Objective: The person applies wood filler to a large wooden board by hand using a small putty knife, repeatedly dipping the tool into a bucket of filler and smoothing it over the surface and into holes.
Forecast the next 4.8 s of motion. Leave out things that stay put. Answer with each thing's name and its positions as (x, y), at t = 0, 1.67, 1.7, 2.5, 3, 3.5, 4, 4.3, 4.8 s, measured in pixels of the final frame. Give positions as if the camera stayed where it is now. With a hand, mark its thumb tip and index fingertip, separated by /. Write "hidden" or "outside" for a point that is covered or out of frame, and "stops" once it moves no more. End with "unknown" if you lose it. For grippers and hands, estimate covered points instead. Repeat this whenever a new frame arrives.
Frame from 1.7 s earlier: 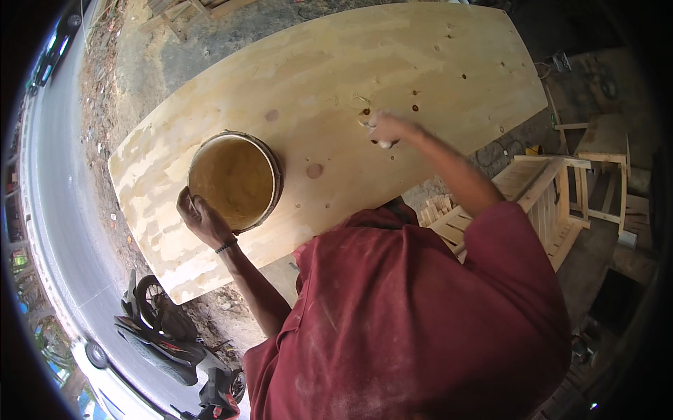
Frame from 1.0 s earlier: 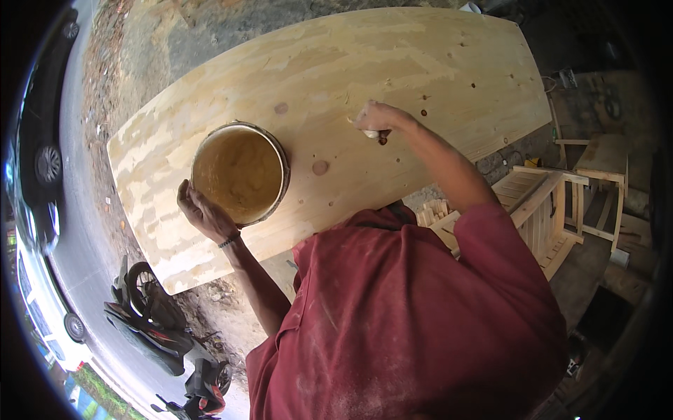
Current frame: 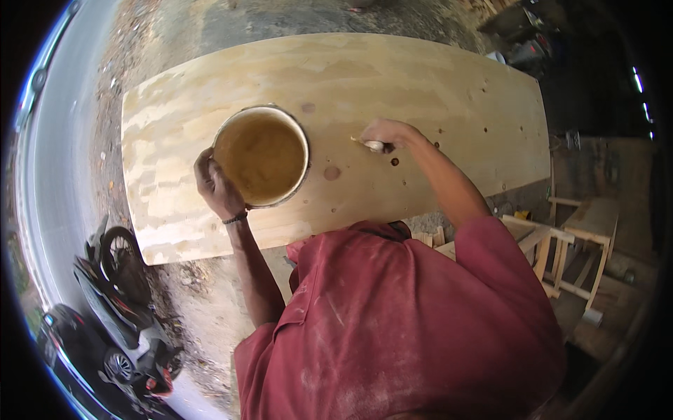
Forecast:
small putty knife: (368, 144) (312, 127) (301, 125) (272, 136) (271, 153) (271, 166) (366, 97) (413, 124) (394, 132)
right hand: (361, 135)/(364, 141) (324, 120)/(331, 118) (312, 115)/(319, 112) (310, 145)/(296, 129) (276, 145)/(279, 144) (273, 160)/(278, 153) (387, 93)/(372, 96) (424, 133)/(418, 124) (394, 142)/(396, 139)

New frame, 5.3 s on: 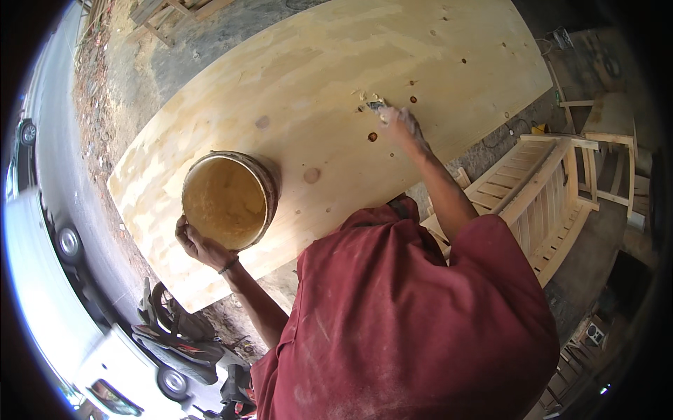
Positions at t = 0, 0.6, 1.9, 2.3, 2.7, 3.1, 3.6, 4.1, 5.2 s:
small putty knife: (379, 108) (360, 97) (424, 102) (443, 111) (448, 104) (448, 103) (448, 110) (448, 117) (443, 123)
bucket of wood filler: (229, 201) (241, 222) (220, 200) (214, 201) (209, 201) stops
left hand: (188, 226)/(187, 216) (388, 326)/(408, 271) (183, 216)/(174, 215) (181, 217)/(178, 218) (177, 220)/(176, 225) (178, 219)/(178, 224) (172, 223)/(173, 225) (169, 227)/(169, 228) (172, 229)/(171, 229)
right hand: (382, 120)/(384, 116) (375, 105)/(370, 100) (423, 112)/(428, 106) (443, 121)/(446, 116) (438, 114)/(442, 115) (443, 110)/(446, 110) (447, 121)/(449, 117) (450, 120)/(452, 117) (447, 132)/(447, 127)

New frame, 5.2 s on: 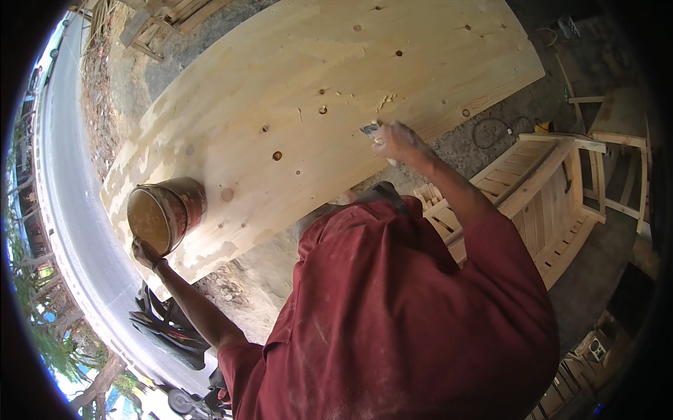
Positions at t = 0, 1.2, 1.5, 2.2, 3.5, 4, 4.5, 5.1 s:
small putty knife: (372, 130) (348, 119) (322, 98) (382, 90) (296, 141) (274, 129) (228, 178) (232, 185)
bucket of wood filler: (165, 214) (166, 218) (165, 216) (167, 216) (159, 207) (157, 202) stops
left hand: (133, 236)/(137, 236) (134, 242)/(138, 241) (135, 241)/(139, 239) (136, 241)/(140, 238) (125, 219)/(129, 211) (124, 213)/(128, 205) stops
right hand: (375, 140)/(380, 134) (350, 131)/(355, 124) (334, 102)/(335, 95) (392, 95)/(394, 92) (286, 143)/(296, 132) (264, 125)/(279, 127) (232, 187)/(236, 174) (236, 204)/(242, 195)

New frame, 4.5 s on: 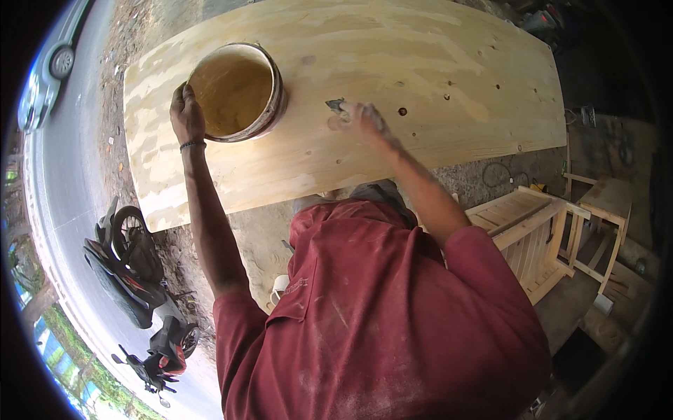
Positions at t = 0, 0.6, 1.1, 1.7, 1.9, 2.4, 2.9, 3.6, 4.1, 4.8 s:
small putty knife: (338, 108) (333, 118) (395, 118) (406, 115) (374, 145) (426, 116) (476, 141) (475, 131) (450, 128) (428, 137)
bucket of wood filler: (236, 92) (235, 92) (235, 94) (233, 96) (232, 95) (230, 98) stops
right hand: (340, 118)/(346, 109) (329, 138)/(336, 132) (387, 134)/(392, 132) (403, 112)/(408, 119) (368, 140)/(378, 143) (422, 116)/(427, 123) (475, 140)/(475, 140) (471, 128)/(471, 133) (447, 121)/(447, 126) (427, 135)/(431, 137)

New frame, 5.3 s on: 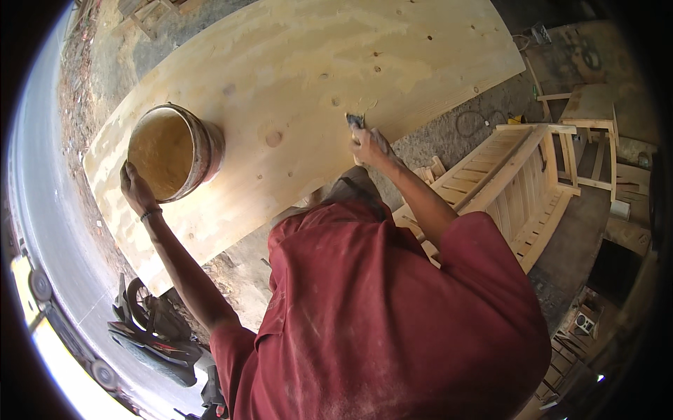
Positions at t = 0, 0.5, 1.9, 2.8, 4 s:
small putty knife: (355, 125) (384, 106) (174, 144) (364, 109) (383, 104)
bucket of wood filler: (173, 152) (173, 151) (168, 154) (171, 154) (162, 139)
left hand: (127, 164)/(131, 157) (129, 164)/(134, 155) (131, 162)/(137, 155) (124, 170)/(131, 161) (157, 185)/(156, 183)
right hand: (354, 138)/(358, 128) (377, 108)/(380, 111) (168, 139)/(182, 138) (372, 123)/(370, 116) (382, 110)/(384, 107)

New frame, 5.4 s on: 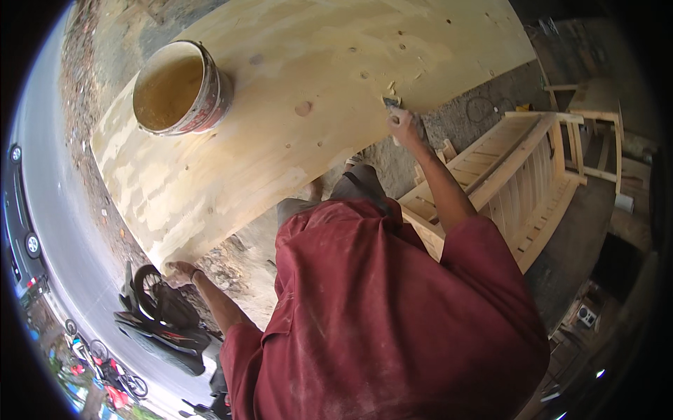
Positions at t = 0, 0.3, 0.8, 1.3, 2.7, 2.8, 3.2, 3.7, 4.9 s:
small putty knife: (393, 106) (403, 116) (424, 105) (436, 98) (447, 98) (423, 105) (410, 112) (392, 138) (396, 120)
left hand: (167, 263)/(163, 278) (166, 266)/(167, 280) (168, 268)/(171, 274) (189, 252)/(194, 243) (207, 231)/(208, 239) stops
right hand: (390, 119)/(394, 110) (400, 128)/(403, 119) (422, 117)/(424, 108) (436, 109)/(436, 98) (445, 87)/(446, 97) (420, 102)/(424, 109) (406, 109)/(410, 112) (397, 155)/(395, 139) (389, 116)/(395, 118)

